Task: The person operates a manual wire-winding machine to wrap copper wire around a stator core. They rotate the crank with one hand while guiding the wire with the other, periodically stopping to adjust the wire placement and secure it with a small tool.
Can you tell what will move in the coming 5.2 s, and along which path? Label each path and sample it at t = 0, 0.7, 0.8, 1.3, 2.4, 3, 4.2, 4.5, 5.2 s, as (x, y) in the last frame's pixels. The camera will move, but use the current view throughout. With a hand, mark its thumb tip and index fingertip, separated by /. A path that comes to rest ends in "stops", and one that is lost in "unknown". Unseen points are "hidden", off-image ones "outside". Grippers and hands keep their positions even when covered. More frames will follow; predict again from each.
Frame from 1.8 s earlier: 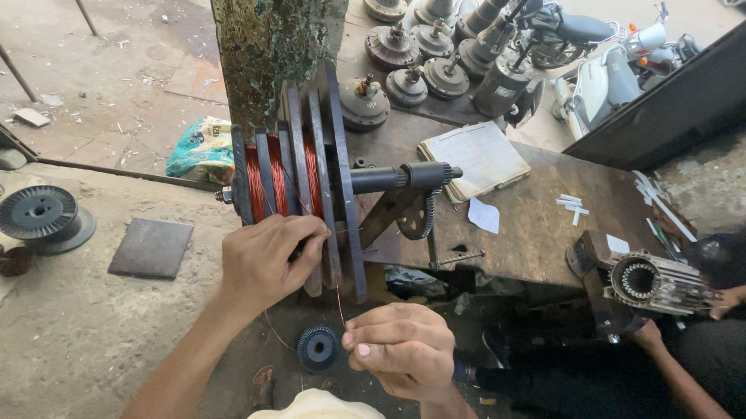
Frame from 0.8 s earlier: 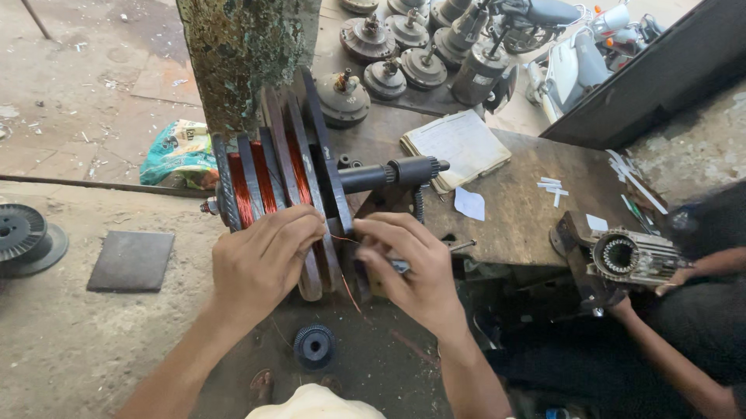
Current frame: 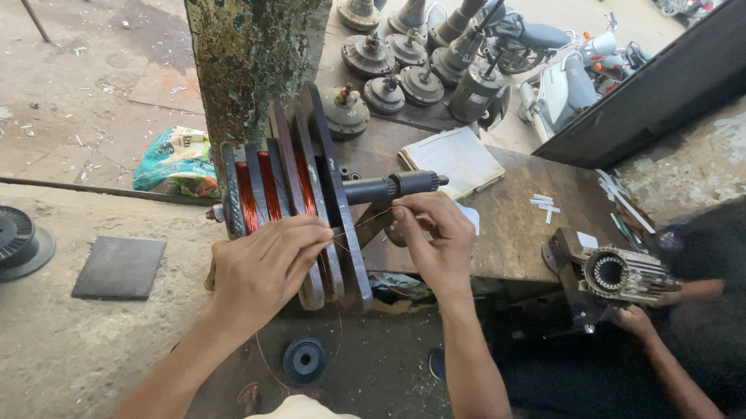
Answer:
thin copper wire strand: (364, 221) (373, 221) (370, 232) (335, 244) (335, 231) (344, 255) (328, 240) (334, 242) (322, 235)
left hand: (327, 244)/(321, 230) (323, 246)/(318, 233) (323, 246)/(319, 233) (327, 246)/(318, 231) (326, 244)/(318, 230) (324, 246)/(315, 230) (319, 245)/(310, 229) (318, 244)/(309, 228) (318, 235)/(307, 222)
right hand: (400, 209)/(401, 198) (421, 201)/(424, 193) (411, 212)/(422, 191) (348, 236)/(349, 227) (360, 248)/(350, 229) (369, 261)/(362, 244) (338, 238)/(335, 225) (355, 247)/(347, 233) (348, 257)/(340, 243)

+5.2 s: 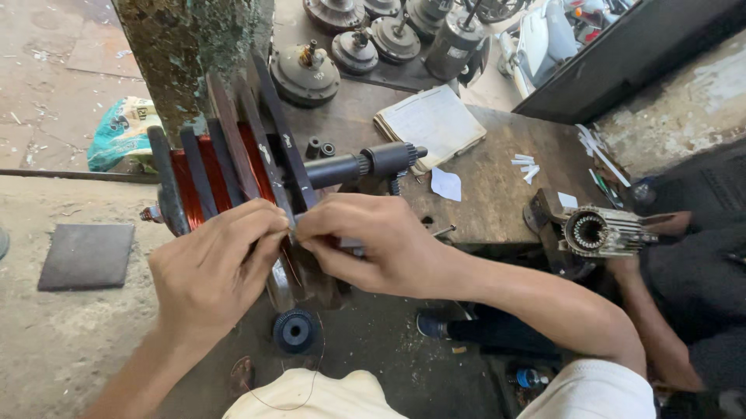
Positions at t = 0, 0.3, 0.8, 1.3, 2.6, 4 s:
stepped winding former with copper coils: (242, 177) (257, 181) (257, 174) (263, 173) (284, 187) (293, 200)
thin copper wire strand: (291, 229) (362, 262) (323, 228) (317, 219) (337, 312) (314, 289)
left hand: (288, 229)/(273, 216) (295, 234)/(284, 222) (297, 229)/(289, 215) (308, 230)/(296, 216) (344, 348)/(340, 320) (323, 323)/(329, 321)
right hand: (324, 251)/(313, 236) (437, 307)/(435, 294) (356, 254)/(350, 211) (343, 274)/(333, 214) (374, 258)/(342, 215) (349, 146)/(315, 147)

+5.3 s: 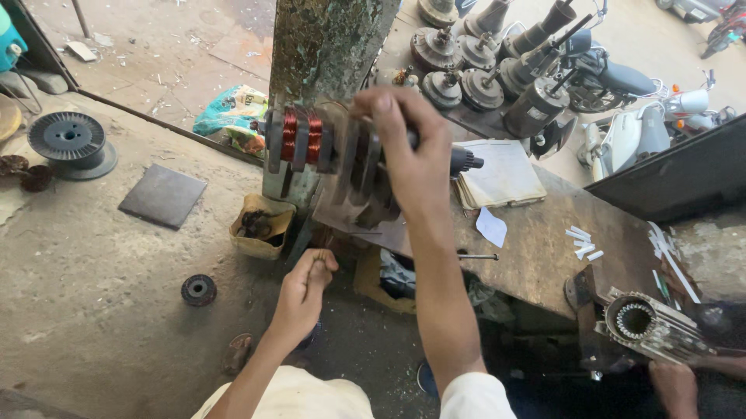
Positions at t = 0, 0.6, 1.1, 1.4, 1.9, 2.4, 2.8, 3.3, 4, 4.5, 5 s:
stepped winding former with copper coils: (340, 157) (336, 128) (336, 116) (337, 126) (340, 133) (323, 155) (321, 128) (300, 120) (319, 112) (321, 127) (320, 132)
thin copper wire strand: (328, 240) (330, 198) (310, 197) (307, 199) (304, 196) (295, 198) (294, 192) (286, 207) (312, 272) (311, 286) (313, 296)
metal crank handle: (472, 256) (472, 256) (472, 256) (472, 256) (472, 256) (472, 256) (472, 256) (472, 256) (457, 255) (461, 245) (462, 238)
left hand: (321, 262)/(333, 266) (323, 217)/(333, 217) (316, 208)/(312, 188) (319, 210)/(322, 192) (315, 216)/(306, 192) (310, 219)/(301, 192) (302, 217)/(302, 193) (297, 222)/(293, 193) (308, 248)/(315, 263) (300, 249)/(315, 262) (296, 314)/(314, 316)
right hand: (383, 101)/(364, 100) outside outside (358, 28)/(355, 21) (327, 13)/(332, 14) (315, 92)/(314, 95) (316, 117)/(316, 103) (455, 208)/(456, 195) (459, 224)/(469, 230) (477, 207)/(486, 214) (477, 202)/(488, 207)

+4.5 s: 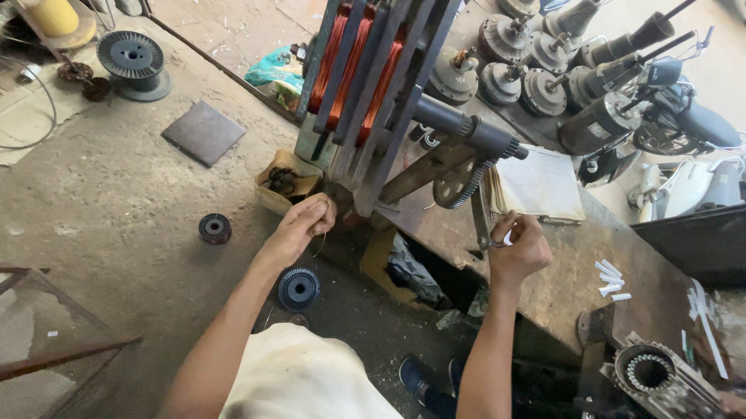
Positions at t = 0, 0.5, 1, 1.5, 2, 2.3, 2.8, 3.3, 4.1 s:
stepped winding former with copper coils: (373, 87) (371, 93) (372, 109) (394, 82) (380, 104) (388, 112) (380, 95) (375, 114) (383, 138)
thin copper wire strand: (321, 241) (321, 254) (324, 237) (331, 217) (334, 216) (333, 219) (330, 225) (332, 212) (345, 184)
metal crank handle: (484, 241) (488, 236) (496, 233) (532, 163) (485, 136) (438, 210) (485, 246) (511, 131) (438, 209)
left hand: (319, 201)/(331, 219) (300, 266)/(317, 274) (311, 253)/(319, 260) (320, 231)/(326, 246) (324, 228)/(325, 245) (321, 229)/(324, 246) (320, 237)/(321, 252) (324, 225)/(326, 241) (336, 192)/(342, 210)
right hand: (513, 209)/(520, 218) (515, 203)/(524, 212) (529, 198)/(537, 208) (555, 127)/(562, 133) (476, 140)/(483, 139) (445, 199)/(455, 200) (500, 222)/(507, 237) (513, 119)/(521, 123) (441, 199)/(452, 192)

